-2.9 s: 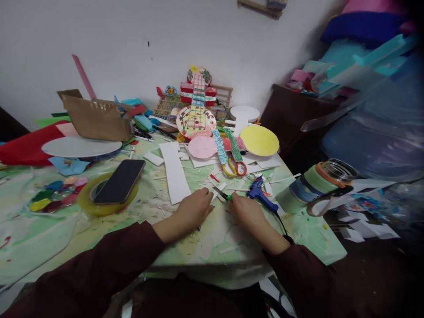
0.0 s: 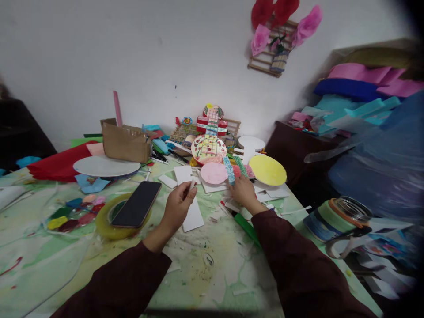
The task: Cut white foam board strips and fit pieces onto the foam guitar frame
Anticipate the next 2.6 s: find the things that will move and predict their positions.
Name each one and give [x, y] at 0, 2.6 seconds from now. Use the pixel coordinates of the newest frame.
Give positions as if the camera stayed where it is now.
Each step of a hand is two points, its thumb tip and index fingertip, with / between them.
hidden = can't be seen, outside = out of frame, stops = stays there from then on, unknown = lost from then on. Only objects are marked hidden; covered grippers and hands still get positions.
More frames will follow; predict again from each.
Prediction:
narrow white foam strip: [191, 186] [163, 184]
guitar-shaped panel with pink and yellow discs: [237, 171] [230, 133]
left hand: [197, 189]/[198, 185] [166, 186]/[164, 177]
right hand: [227, 185]/[233, 184] [235, 147]/[232, 144]

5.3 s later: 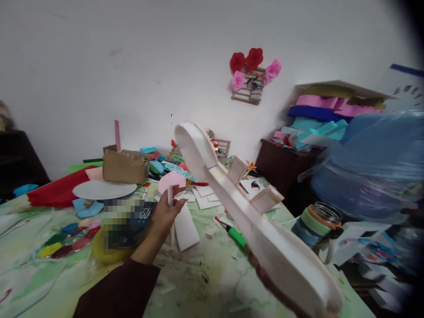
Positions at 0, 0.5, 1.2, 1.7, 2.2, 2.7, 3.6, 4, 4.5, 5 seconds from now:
narrow white foam strip: [171, 198] [182, 200] [195, 210] [212, 220] [247, 239] [249, 237] [239, 229] [221, 259] [217, 260] [219, 263]
white foam guitar frame: [246, 216] [230, 227] [224, 259] [230, 250] [227, 251] [230, 248] [216, 249] [193, 253] [189, 246] [189, 246]
left hand: [185, 196]/[181, 187] [194, 202]/[188, 191] [199, 213]/[199, 205] [213, 227]/[213, 215] [245, 245]/[244, 237] [239, 239]/[239, 236] [243, 274]/[238, 278] [204, 280]/[211, 277] [200, 274]/[208, 259] [210, 266]/[207, 272]
right hand: [268, 226]/[251, 240] [247, 273]/[241, 271] outside outside [254, 235]/[250, 232] [265, 240]/[263, 242] [259, 237]/[255, 238] [240, 255]/[243, 259] [234, 262]/[236, 268] [233, 266]/[232, 269]

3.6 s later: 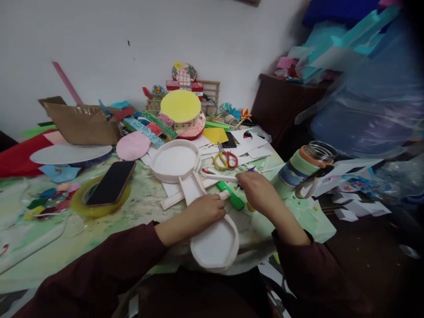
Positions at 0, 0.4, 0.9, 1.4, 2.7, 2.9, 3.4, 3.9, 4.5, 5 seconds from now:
narrow white foam strip: [223, 178] [204, 205] [200, 206] [203, 208] [217, 200] [221, 199] [209, 196] [197, 199] [189, 204] [187, 207]
white foam guitar frame: [196, 198] [171, 204] [163, 197] stops
left hand: [223, 215]/[219, 218] [186, 223]/[194, 220] [182, 219]/[190, 207] [193, 211]/[192, 216] [195, 211]/[195, 215] [195, 211]/[195, 217] [195, 211]/[197, 216] [192, 211]/[193, 216] [183, 211]/[176, 213] [183, 211]/[176, 214]
right hand: [242, 184]/[238, 185] [222, 200]/[226, 203] [217, 206]/[220, 210] [217, 209]/[217, 211] [218, 195]/[222, 206] [220, 199]/[220, 206] [213, 201]/[214, 207] [206, 204]/[206, 207] [204, 206]/[203, 211] unknown

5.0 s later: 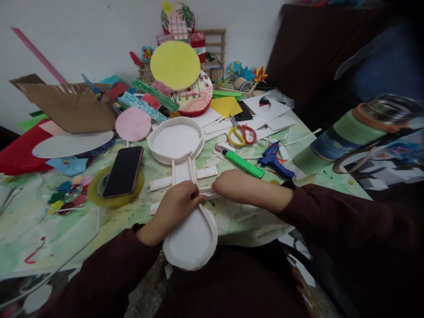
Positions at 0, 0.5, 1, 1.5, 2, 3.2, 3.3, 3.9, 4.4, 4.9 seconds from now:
narrow white foam strip: [207, 191] [207, 190] [213, 188] [214, 186] [222, 175] [214, 185] [210, 171] [208, 170] [212, 172] [217, 171]
left hand: [204, 195]/[196, 199] [204, 196]/[207, 187] [205, 196]/[206, 186] [207, 195]/[209, 180] [206, 195]/[205, 197] [202, 199]/[202, 201] [197, 181]/[198, 178] [197, 173]/[200, 171] [199, 172]/[200, 176] [198, 171]/[198, 176]

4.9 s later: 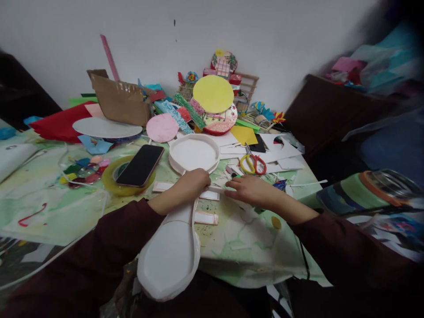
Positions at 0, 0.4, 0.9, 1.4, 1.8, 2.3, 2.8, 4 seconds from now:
green utility knife: [233, 173] [233, 173] [233, 173] [233, 173] [233, 173] [233, 173] [233, 173] [249, 188]
narrow white foam strip: [224, 191] [214, 196] [211, 191] [209, 191] [209, 189] [213, 188] [231, 168] [232, 185]
left hand: [207, 185]/[205, 190] [207, 186]/[204, 189] [207, 186]/[205, 188] [209, 185]/[207, 189] [204, 192]/[206, 191] [204, 192]/[209, 189] [223, 185]/[228, 161] [237, 189]/[232, 188]
right hand: [233, 195]/[227, 195] [219, 198]/[222, 197] [216, 196]/[220, 196] [218, 196]/[217, 196] [218, 195]/[218, 196] [221, 198]/[216, 185] [236, 177]/[238, 177] [251, 197]/[254, 193]

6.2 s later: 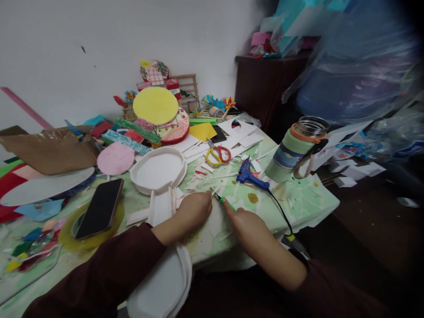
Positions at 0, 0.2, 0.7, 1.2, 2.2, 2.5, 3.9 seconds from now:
green utility knife: [223, 201] [222, 203] [215, 161] [182, 179] stops
narrow white foam strip: [214, 192] [212, 194] [179, 196] [174, 201] [191, 189] [193, 192] [191, 200]
left hand: [209, 201]/[207, 203] [209, 200]/[207, 203] [190, 184]/[189, 188] [191, 184]/[191, 188] [183, 193]/[185, 189] [182, 198]/[186, 194] [175, 206]/[179, 206]
right hand: [238, 220]/[224, 199] [241, 220]/[225, 199] [229, 176]/[222, 160] [194, 171]/[201, 181] [202, 178]/[201, 171] [203, 183]/[201, 179] [204, 196]/[203, 199]

